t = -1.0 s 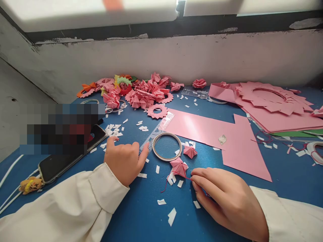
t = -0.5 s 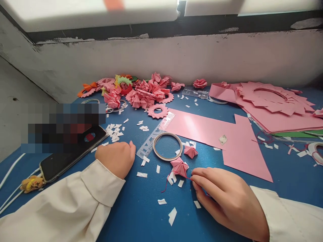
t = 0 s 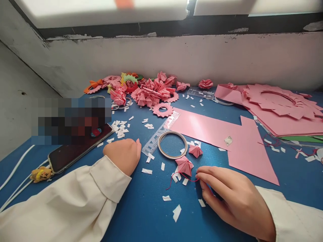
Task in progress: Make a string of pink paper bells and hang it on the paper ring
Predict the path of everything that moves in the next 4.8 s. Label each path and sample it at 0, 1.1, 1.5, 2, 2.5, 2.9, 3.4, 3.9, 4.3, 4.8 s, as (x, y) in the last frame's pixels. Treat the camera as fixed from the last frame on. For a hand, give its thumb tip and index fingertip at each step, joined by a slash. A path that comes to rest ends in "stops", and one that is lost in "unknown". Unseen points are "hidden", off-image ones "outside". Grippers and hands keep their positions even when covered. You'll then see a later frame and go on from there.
red thread: (191, 180) (202, 179) (203, 181) (198, 183) (194, 186) (198, 194) (198, 186) (196, 190) (195, 175) (190, 172)
right hand: (204, 182)/(196, 178) (207, 179)/(205, 183) (210, 181)/(205, 182) (205, 183)/(200, 189) (198, 190)/(197, 198) (202, 191)/(197, 200) (202, 189)/(203, 202) (201, 194)/(199, 201) (210, 182)/(207, 191) (208, 169)/(207, 178)

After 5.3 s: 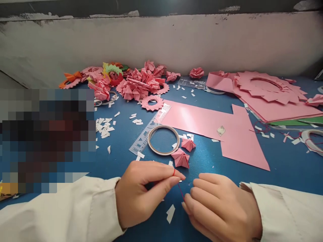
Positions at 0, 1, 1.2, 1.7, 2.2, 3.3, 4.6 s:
red thread: (175, 173) (187, 186) (189, 190) (190, 194) (192, 192) (189, 190) (199, 199)
left hand: (178, 180)/(189, 184) (189, 189)/(183, 210) (190, 192)/(186, 214) (188, 189)/(189, 205) (188, 189)/(187, 202) (185, 184)/(185, 200) (198, 203)/(196, 197)
right hand: (189, 200)/(192, 207) (196, 185)/(187, 188) (196, 194)/(186, 193) (196, 191)/(197, 207) (188, 201)/(205, 204) (202, 182)/(199, 198) (207, 194)/(211, 215)

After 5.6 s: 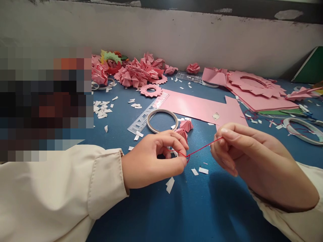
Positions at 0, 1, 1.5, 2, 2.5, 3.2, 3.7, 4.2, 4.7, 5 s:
red thread: (201, 149) (206, 146) (187, 159) (191, 156) (192, 159) (193, 162) (193, 157) stops
left hand: (187, 160)/(185, 163) (184, 165)/(182, 167) (185, 167)/(184, 167) (178, 160)/(191, 152) (184, 172)/(194, 172) (183, 182)/(191, 176) (200, 184)/(199, 199) (191, 158)/(196, 155) (190, 156)/(196, 152) (188, 158)/(189, 161)
right hand: (219, 130)/(227, 154) (231, 122)/(239, 143) (199, 163)/(193, 147) (197, 158)/(196, 161) (192, 164)/(195, 170) (195, 162)/(199, 171) (200, 158)/(201, 164) (196, 159)/(195, 167) (196, 161)/(197, 170) (195, 161)/(196, 170)

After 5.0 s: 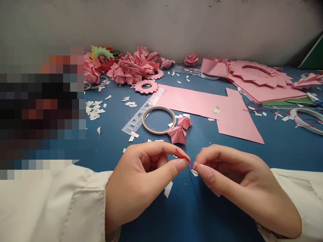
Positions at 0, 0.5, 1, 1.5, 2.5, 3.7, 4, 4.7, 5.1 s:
left hand: (185, 161)/(187, 164) (180, 164)/(179, 168) (180, 165)/(180, 169) (181, 168)/(183, 172) (179, 166)/(181, 171) (179, 164)/(186, 170) (179, 166)/(185, 173) (186, 168)/(194, 168) (184, 165)/(189, 166)
right hand: (193, 165)/(195, 174) (198, 159)/(202, 171) (195, 161)/(192, 163) (191, 168)/(187, 168) (191, 166)/(188, 171) (195, 165)/(192, 171) (195, 161)/(192, 167) (195, 170)/(194, 175) (195, 170)/(193, 177)

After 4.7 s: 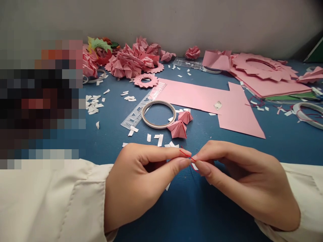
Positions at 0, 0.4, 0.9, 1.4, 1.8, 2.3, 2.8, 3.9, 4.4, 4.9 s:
left hand: (186, 162)/(194, 161) (184, 159)/(189, 159) (178, 159)/(184, 164) (178, 162)/(183, 169) (179, 165)/(186, 162) (185, 164)/(188, 169) (184, 164)/(187, 171) (183, 159)/(190, 160) (185, 163)/(190, 165) (184, 161)/(187, 169)
right hand: (195, 163)/(193, 168) (194, 163)/(193, 170) (197, 161)/(197, 170) (195, 164)/(195, 168) (192, 162)/(193, 169) (191, 163)/(193, 170) (193, 161)/(198, 173) (189, 167)/(191, 169) (189, 166)/(193, 170) (192, 162)/(197, 170)

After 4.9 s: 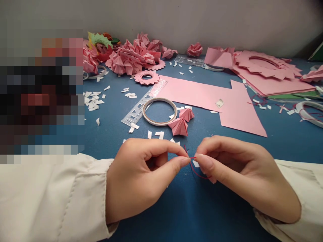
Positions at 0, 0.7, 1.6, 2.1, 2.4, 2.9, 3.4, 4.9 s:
red thread: (192, 159) (190, 158) (190, 158) (190, 161) (192, 166) (184, 149) (195, 185) (195, 176)
left hand: (184, 158)/(187, 166) (182, 154)/(183, 163) (173, 159)/(177, 169) (173, 162)/(175, 171) (188, 174)/(188, 188) (185, 160)/(202, 163) (187, 177)/(187, 208) (190, 175)/(197, 192)
right hand: (192, 158)/(197, 167) (194, 155)/(200, 165) (197, 157)/(204, 170) (196, 159)/(205, 173) (199, 162)/(199, 171) (199, 168)/(189, 173) (208, 182)/(194, 178) (202, 174)/(201, 183)

